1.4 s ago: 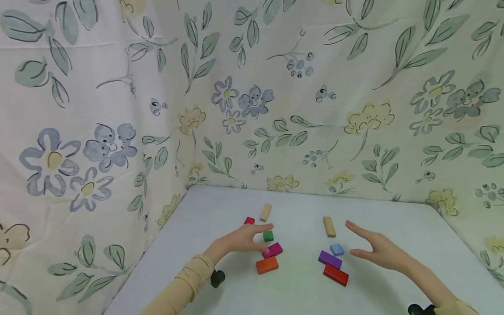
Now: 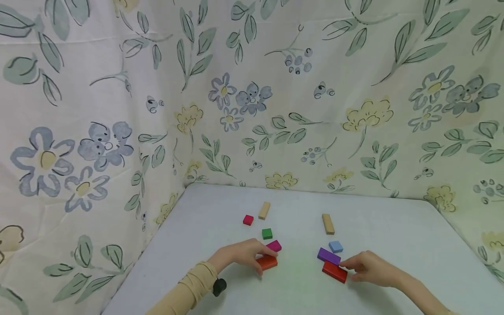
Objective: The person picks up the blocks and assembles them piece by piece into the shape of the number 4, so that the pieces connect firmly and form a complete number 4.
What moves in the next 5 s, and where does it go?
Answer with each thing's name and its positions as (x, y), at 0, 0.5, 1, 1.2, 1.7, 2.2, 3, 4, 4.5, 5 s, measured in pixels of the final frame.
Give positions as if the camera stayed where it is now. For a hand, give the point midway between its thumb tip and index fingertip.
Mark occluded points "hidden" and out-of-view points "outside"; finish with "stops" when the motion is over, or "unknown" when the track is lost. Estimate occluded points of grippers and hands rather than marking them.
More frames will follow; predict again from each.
orange rectangular block: (268, 262) (267, 263) (269, 266) (269, 266) (269, 266) (269, 267) (275, 265) (296, 253) stops
left hand: (271, 268) (269, 266) (271, 269) (270, 268) (268, 268) (268, 269) (274, 267) (296, 255) stops
right hand: (345, 276) (342, 282) (334, 278) (330, 276) (331, 277) (329, 280) (331, 273) (333, 267) stops

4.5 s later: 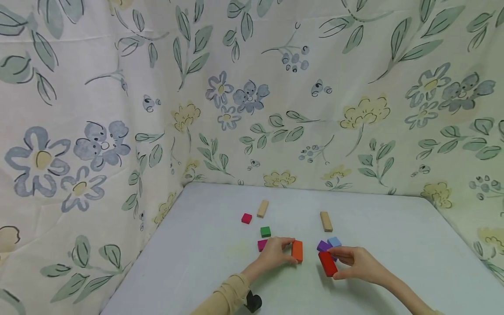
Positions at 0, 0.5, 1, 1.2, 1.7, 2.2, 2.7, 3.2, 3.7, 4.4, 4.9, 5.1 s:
long red block: (328, 263) (326, 264) (326, 265) (326, 265) (324, 265) (320, 266) (317, 267) (307, 269) (302, 268) (298, 270) stops

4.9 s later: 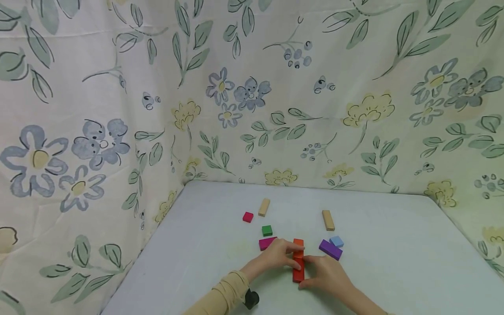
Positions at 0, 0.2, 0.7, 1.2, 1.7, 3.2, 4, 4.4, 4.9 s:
right hand: (300, 277) (299, 277) (303, 277) (304, 276) (305, 272) (348, 237) (346, 238) (344, 243) (340, 242)

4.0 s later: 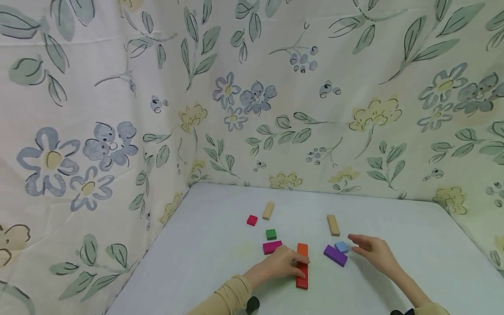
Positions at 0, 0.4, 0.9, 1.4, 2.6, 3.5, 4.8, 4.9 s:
light blue square block: (342, 248) (342, 248) (342, 247) (342, 248) (349, 245) (347, 234) (319, 227) (316, 226)
right hand: (351, 244) (349, 249) (346, 248) (346, 249) (354, 246) (353, 236) (324, 229) (322, 228)

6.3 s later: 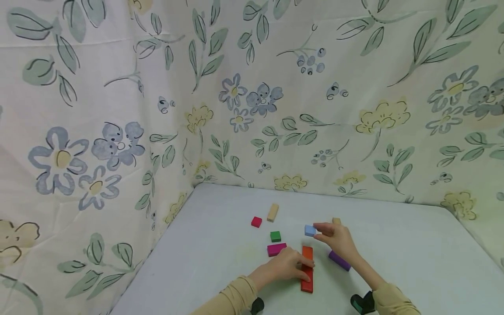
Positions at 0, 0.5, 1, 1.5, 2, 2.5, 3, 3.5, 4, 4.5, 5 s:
light blue square block: (310, 231) (309, 235) (308, 239) stops
right hand: (315, 233) (313, 236) (312, 239) (311, 242) (311, 244) (311, 245) (311, 245) (310, 241) (313, 236) (323, 238) (341, 240)

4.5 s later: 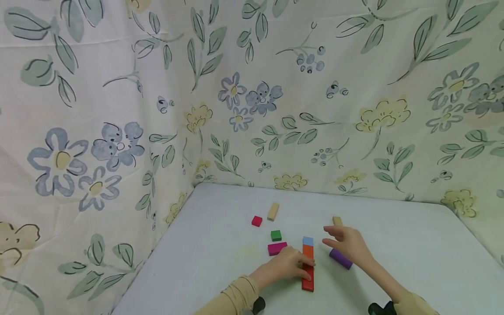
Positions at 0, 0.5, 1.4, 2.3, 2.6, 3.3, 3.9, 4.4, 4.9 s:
purple rectangular block: (340, 259) (340, 259) (340, 259) (342, 257) (341, 257) (341, 257) (343, 257) (343, 249) (342, 239)
right hand: (324, 237) (341, 239) (347, 256) (348, 262) (347, 262) (347, 264) (348, 260) (349, 252) (347, 242)

